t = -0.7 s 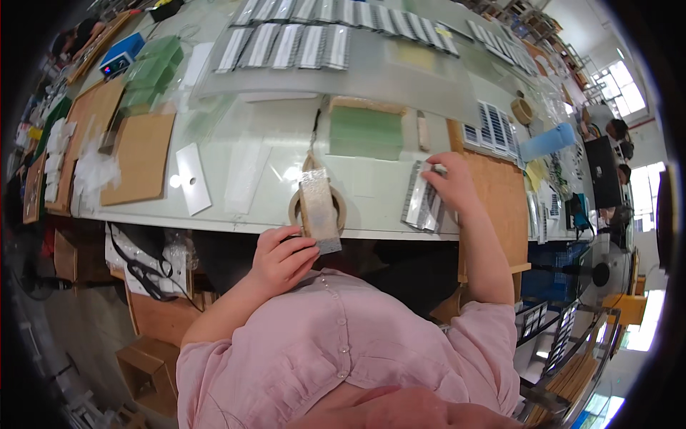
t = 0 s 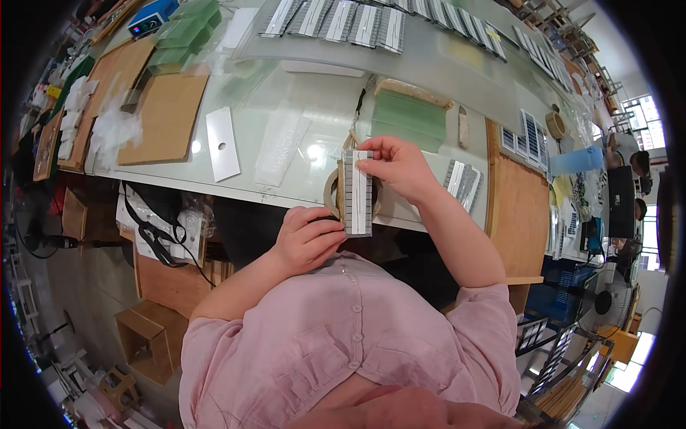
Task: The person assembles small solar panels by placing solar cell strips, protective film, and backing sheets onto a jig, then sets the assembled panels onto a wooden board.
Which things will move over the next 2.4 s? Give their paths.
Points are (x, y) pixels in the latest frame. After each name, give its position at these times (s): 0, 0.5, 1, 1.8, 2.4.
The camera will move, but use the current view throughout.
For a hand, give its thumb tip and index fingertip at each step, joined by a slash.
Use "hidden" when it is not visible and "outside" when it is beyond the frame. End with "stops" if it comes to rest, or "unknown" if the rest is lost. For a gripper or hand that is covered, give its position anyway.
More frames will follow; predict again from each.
right hand: (360, 164)/(358, 151) (356, 164)/(356, 151) (355, 164)/(354, 151) (378, 160)/(368, 153) (379, 159)/(370, 153)

